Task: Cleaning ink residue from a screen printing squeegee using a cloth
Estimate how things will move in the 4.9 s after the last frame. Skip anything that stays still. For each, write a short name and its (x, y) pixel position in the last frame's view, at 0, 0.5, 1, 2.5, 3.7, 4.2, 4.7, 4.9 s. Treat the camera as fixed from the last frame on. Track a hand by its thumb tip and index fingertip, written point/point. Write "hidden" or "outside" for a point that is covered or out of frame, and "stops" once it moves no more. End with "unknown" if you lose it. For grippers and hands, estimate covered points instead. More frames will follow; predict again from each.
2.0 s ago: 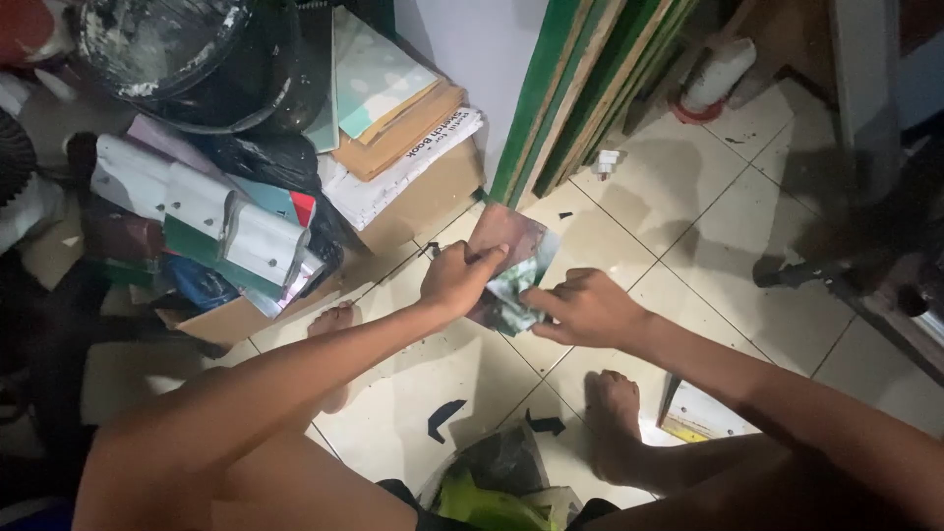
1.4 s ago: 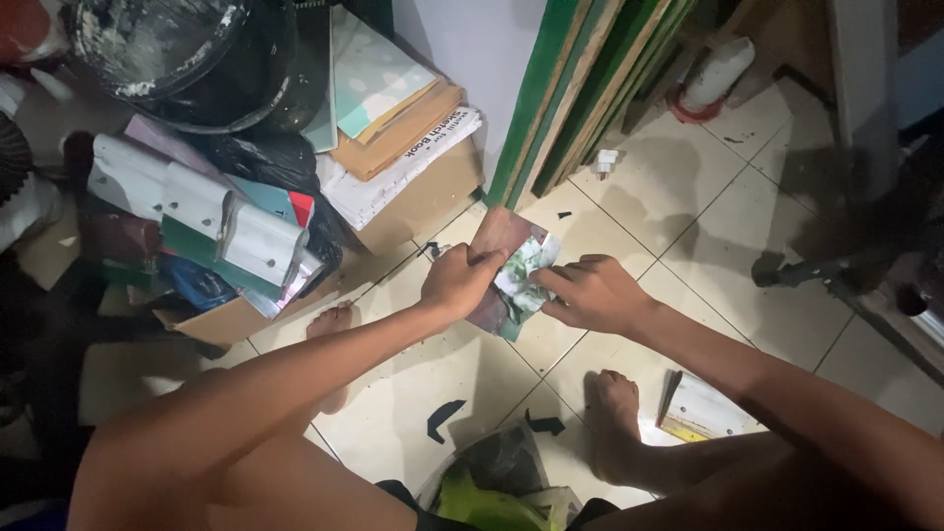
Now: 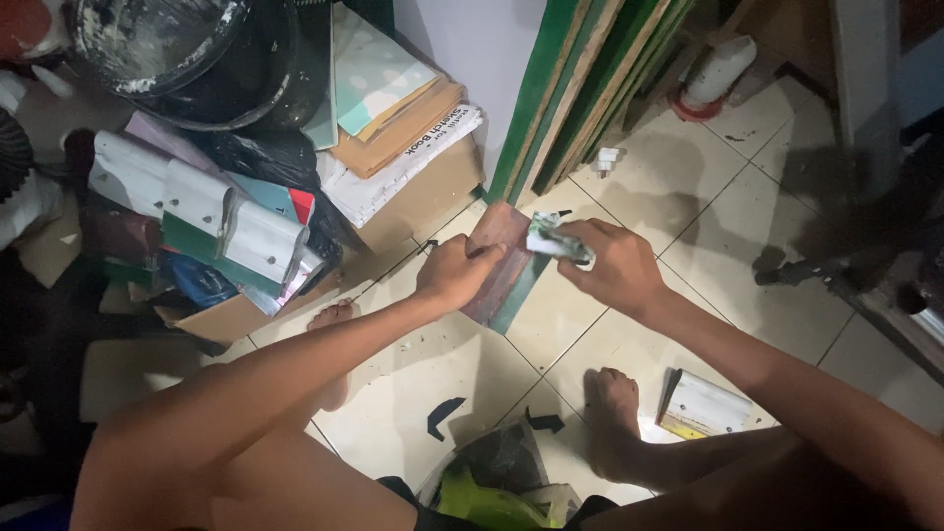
wooden squeegee with green blade: (501, 267) (481, 213) (457, 286) (467, 277) (505, 317) (537, 303) (504, 298) (457, 289)
green-stained white cloth: (556, 240) (578, 239) (564, 255) (544, 330) (567, 326) (583, 328) (576, 330) (606, 332)
left hand: (495, 249)/(478, 262) (474, 203)/(446, 208) (440, 246)/(412, 255) (460, 278)/(456, 271) (478, 306)/(499, 303) (491, 332)/(509, 320) (478, 296)/(485, 301) (426, 277)/(438, 303)
right hand: (557, 262)/(559, 235) (583, 253)/(595, 182) (570, 272)/(550, 237) (536, 334)/(541, 316) (549, 332)/(567, 316) (577, 322)/(589, 317) (569, 333)/(568, 331) (622, 345)/(605, 318)

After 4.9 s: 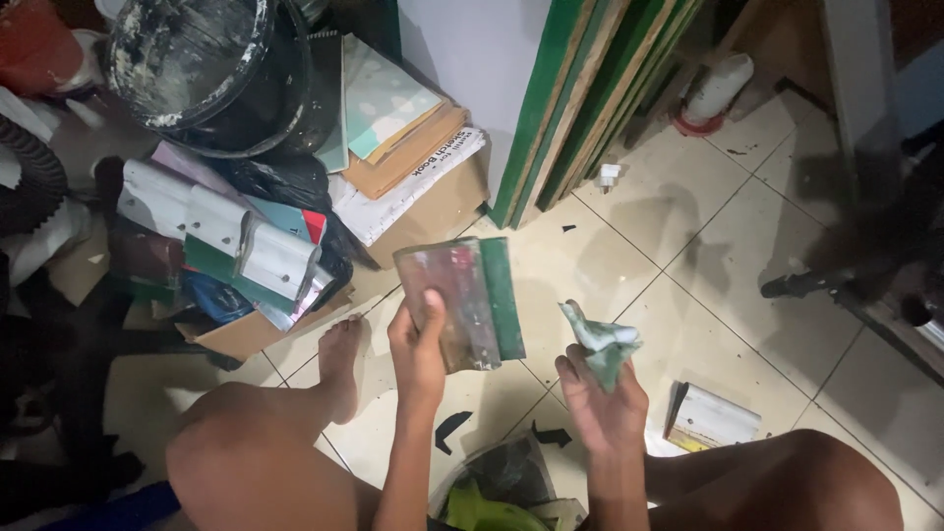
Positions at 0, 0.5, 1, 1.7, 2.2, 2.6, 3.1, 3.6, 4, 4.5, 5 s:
wooden squeegee with green blade: (460, 304) (473, 309) (464, 301) (459, 300) (477, 309) (490, 317) (508, 328) (517, 328) (511, 338) (511, 339) (499, 318)
green-stained white cloth: (602, 344) (565, 348) (551, 347) (548, 328) (552, 332) (567, 326) (587, 323) (587, 324) (578, 324) (565, 325) (583, 323)
left hand: (431, 293)/(443, 317) (445, 295)/(444, 334) (437, 287)/(456, 290) (432, 287)/(438, 289) (457, 294)/(467, 301) (471, 300)/(478, 316) (495, 317)/(491, 330) (512, 323)/(475, 340) (519, 340)/(463, 341) (526, 343)/(466, 346) (492, 307)/(447, 340)
right hand: (617, 356)/(600, 330) (561, 351)/(562, 345) (540, 348)/(546, 341) (531, 352)/(541, 332) (539, 347)/(547, 331) (555, 340)/(566, 324) (580, 337)/(589, 325) (583, 332)/(591, 323) (577, 338)/(580, 324) (572, 350)/(576, 327) (585, 334)/(581, 318)

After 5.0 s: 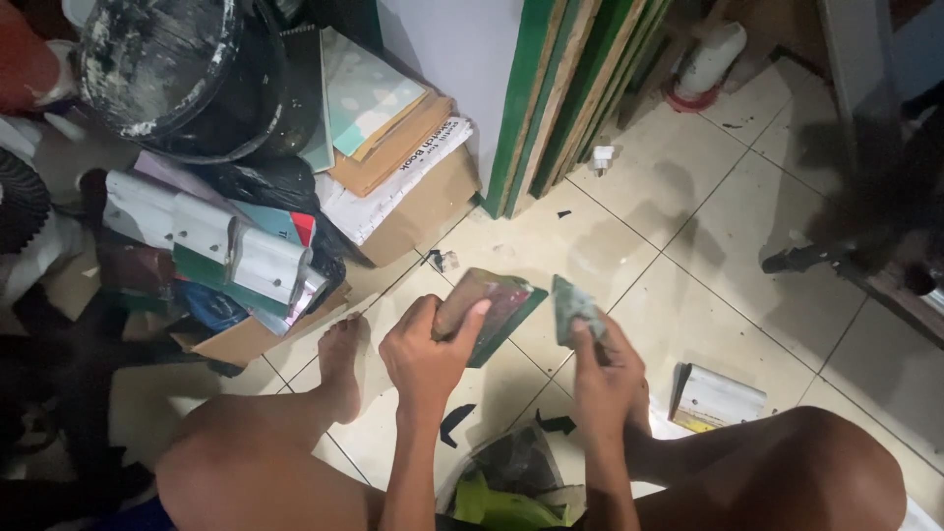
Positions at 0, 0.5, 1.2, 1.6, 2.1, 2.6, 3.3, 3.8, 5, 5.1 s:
wooden squeegee with green blade: (490, 313) (465, 305) (475, 301) (483, 307) (477, 309) (485, 293) (505, 300) (516, 311) (490, 303) (485, 303)
green-stained white cloth: (577, 313) (544, 323) (533, 314) (531, 318) (532, 322) (607, 309) (562, 307) (563, 314) (553, 316) (555, 331)
left hand: (482, 302)/(439, 338) (433, 285)/(447, 320) (448, 295)/(463, 338) (470, 304)/(487, 314) (466, 302)/(484, 315) (483, 297)/(475, 295) (505, 315)/(493, 324) (516, 310)/(504, 331) (482, 301)/(482, 293) (477, 301)/(478, 297)
right hand: (579, 324)/(575, 308) (544, 329)/(536, 340) (530, 334)/(538, 309) (529, 339)/(535, 317) (534, 336)/(533, 315) (614, 315)/(609, 308) (578, 324)/(584, 313) (583, 319)/(586, 314) (552, 336)/(555, 323) (563, 353)/(565, 339)

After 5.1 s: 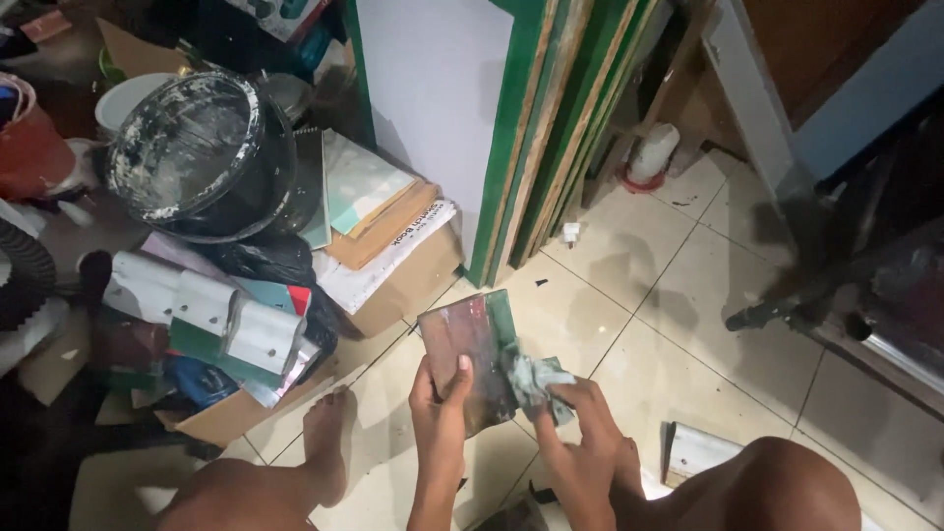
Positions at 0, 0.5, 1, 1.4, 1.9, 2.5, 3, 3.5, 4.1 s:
wooden squeegee with green blade: (472, 360) (479, 367) (503, 380) (502, 381) (507, 384) (505, 382) (479, 373) (472, 370) (471, 372)
green-stained white cloth: (537, 383) (541, 397) (567, 375) (562, 383) (557, 378) (545, 381) (539, 395) (541, 404) (538, 411)
left hand: (465, 358)/(465, 355) (474, 365)/(475, 367) (494, 378)/(489, 396) (496, 380)/(494, 380) (501, 380)/(498, 389) (496, 378)/(492, 392) (468, 369)/(472, 380) (459, 367)/(464, 377) (459, 371)/(463, 377)
right hand: (546, 405)/(546, 390) (539, 418)/(546, 392) (575, 398)/(576, 372) (536, 402)/(552, 369) (556, 403)/(560, 374) (545, 406)/(548, 379) (544, 416)/(543, 390) (544, 422)/(542, 396) (541, 434)/(536, 410)

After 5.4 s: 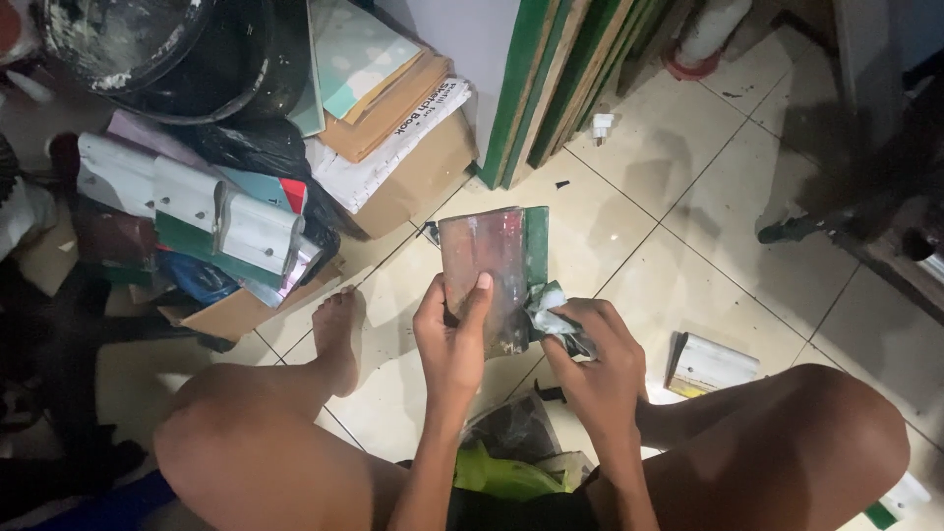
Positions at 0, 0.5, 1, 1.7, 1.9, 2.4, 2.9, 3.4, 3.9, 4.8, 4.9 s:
wooden squeegee with green blade: (493, 280) (491, 280) (490, 280) (489, 277) (481, 277) (475, 275) (474, 273) (471, 273) (478, 277) (502, 292) (507, 292)
green-stained white cloth: (555, 317) (558, 317) (543, 314) (562, 332) (568, 348) (539, 354) (545, 360) (555, 356) (568, 340) (584, 303) (558, 311)
left hand: (483, 278)/(479, 306) (481, 278)/(482, 292) (481, 279)/(484, 286) (479, 279)/(477, 300) (465, 276)/(468, 288) (462, 273)/(464, 260) (459, 270)/(463, 268) (454, 269)/(455, 259) (460, 269)/(465, 270) (488, 285)/(485, 309) (494, 285)/(479, 318)
right hand: (552, 336)/(552, 311) (556, 337)/(562, 315) (545, 337)/(550, 309) (562, 347)/(550, 310) (560, 366)/(563, 280) (541, 371)/(531, 291) (545, 372)/(527, 313) (554, 370)/(539, 320) (574, 365)/(559, 294) (581, 323)/(593, 295) (559, 327)/(554, 295)

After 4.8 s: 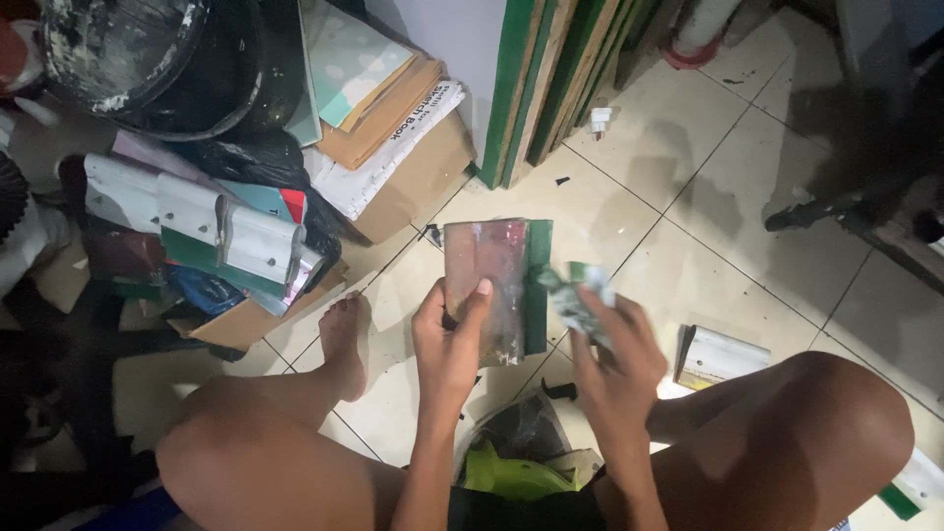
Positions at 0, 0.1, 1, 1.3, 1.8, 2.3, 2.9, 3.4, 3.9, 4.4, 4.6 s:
wooden squeegee with green blade: (497, 291) (502, 291) (517, 301) (527, 303) (520, 300) (534, 310) (532, 297) (523, 291) (533, 294) (504, 283) (484, 278)
green-stained white cloth: (580, 299) (555, 307) (583, 288) (604, 283) (632, 270) (646, 274) (586, 272) (603, 267) (570, 282) (631, 284) (620, 293)
left hand: (483, 285)/(480, 309) (488, 284)/(475, 318) (494, 284)/(496, 285) (505, 292)/(501, 288) (505, 295)/(497, 287) (532, 331)/(530, 289) (535, 309)/(515, 274) (501, 270)/(489, 264) (510, 267)/(503, 265) (476, 267)/(484, 266) (452, 260)/(462, 259)
right hand: (578, 319)/(588, 290) (557, 323)/(550, 292) (584, 296)/(583, 261) (609, 284)/(591, 296) (658, 280)/(651, 241) (669, 299)/(670, 266) (611, 273)/(615, 251) (630, 293)/(620, 270) (564, 301)/(592, 248) (664, 296)/(657, 278) (651, 284)/(625, 266)

